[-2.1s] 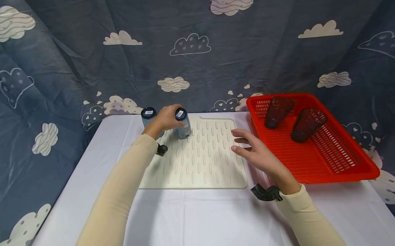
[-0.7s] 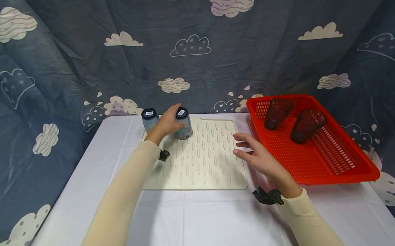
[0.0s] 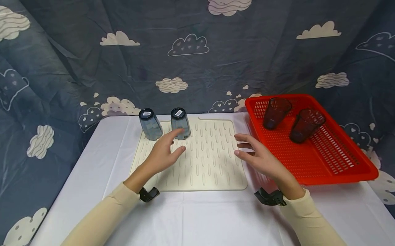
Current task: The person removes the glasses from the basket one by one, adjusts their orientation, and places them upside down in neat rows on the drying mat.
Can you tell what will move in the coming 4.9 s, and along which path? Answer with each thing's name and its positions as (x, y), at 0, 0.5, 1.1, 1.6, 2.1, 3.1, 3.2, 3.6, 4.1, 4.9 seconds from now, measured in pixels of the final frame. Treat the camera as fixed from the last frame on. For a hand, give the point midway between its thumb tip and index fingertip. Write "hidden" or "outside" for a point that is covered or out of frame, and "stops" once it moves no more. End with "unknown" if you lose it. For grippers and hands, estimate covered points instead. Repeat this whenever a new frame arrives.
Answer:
left hand: (190, 138) (181, 148) (176, 151) (174, 153) (174, 156) (184, 163) (185, 163) (184, 163) (179, 156) (176, 156)
right hand: (239, 144) (242, 145) (275, 131) (297, 116) (312, 110) (312, 115) (311, 115) (311, 116) (313, 117) (319, 110)

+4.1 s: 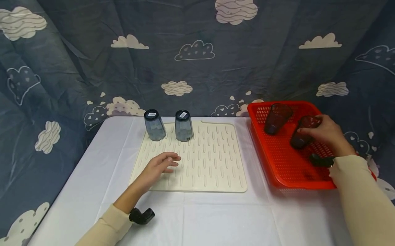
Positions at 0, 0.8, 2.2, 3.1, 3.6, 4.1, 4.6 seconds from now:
translucent blue-gray glass: (305, 132) (310, 127) (306, 116) (255, 120) (227, 129) (212, 138) (208, 147)
left hand: (182, 156) (180, 156) (175, 153) (188, 151) (197, 149) (204, 148) (204, 154)
right hand: (314, 123) (320, 116) (316, 106) (264, 112) (237, 122) (226, 131) (217, 142)

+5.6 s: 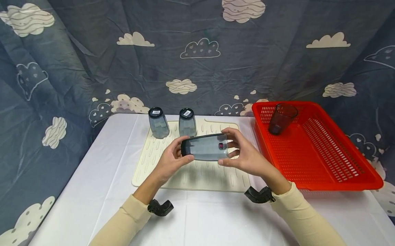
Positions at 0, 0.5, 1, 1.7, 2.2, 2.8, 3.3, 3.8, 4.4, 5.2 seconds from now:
translucent blue-gray glass: (206, 148) (206, 149) (211, 143) (219, 132) (224, 120) (215, 113) (215, 121) (215, 127) (216, 126) (219, 126)
left hand: (198, 145) (198, 143) (202, 136) (213, 121) (227, 107) (222, 105) (223, 112) (222, 118) (222, 118) (228, 117)
right hand: (225, 147) (226, 149) (230, 145) (233, 139) (239, 135) (240, 144) (243, 143) stops

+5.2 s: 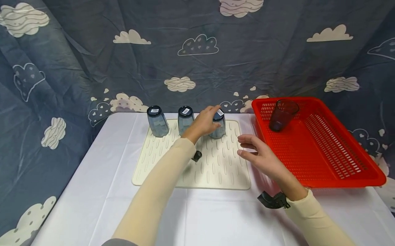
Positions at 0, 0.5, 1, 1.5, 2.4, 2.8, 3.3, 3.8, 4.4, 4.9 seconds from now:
left hand: (227, 115) (227, 113) (223, 115) (206, 138) (186, 155) (184, 155) (185, 157) (188, 160) stops
right hand: (243, 144) (241, 146) (242, 145) (243, 152) (248, 150) (253, 140) (263, 118) (278, 92) (288, 100) (288, 107)

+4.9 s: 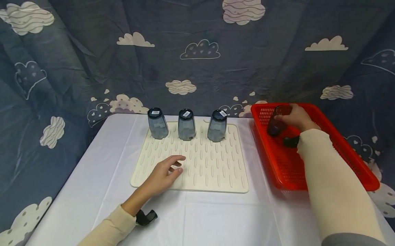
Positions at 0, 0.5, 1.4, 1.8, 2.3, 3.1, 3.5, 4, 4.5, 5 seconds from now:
translucent blue-gray glass: (278, 121) (278, 124) (280, 122) (288, 103) (291, 91) hidden hidden (248, 111) (221, 121) (206, 134)
left hand: (190, 163) (189, 163) (181, 161) (176, 161) (177, 159) (177, 161) (177, 159) (177, 156) (174, 152) (179, 149)
right hand: (286, 112) (286, 117) (288, 113) (299, 95) (300, 86) (287, 91) (277, 94) (253, 107) (234, 118) (217, 131)

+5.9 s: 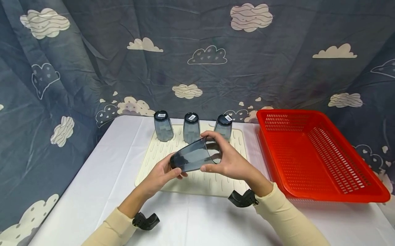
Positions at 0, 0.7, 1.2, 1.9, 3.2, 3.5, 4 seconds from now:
translucent blue-gray glass: (196, 155) (196, 156) (196, 156) (196, 148) (172, 138) (169, 141) (168, 147)
left hand: (190, 159) (188, 154) (187, 151) (187, 142) (175, 131) (172, 133) (175, 138)
right hand: (206, 151) (212, 154) (212, 157) (210, 151) (214, 151) (214, 151) (219, 150)

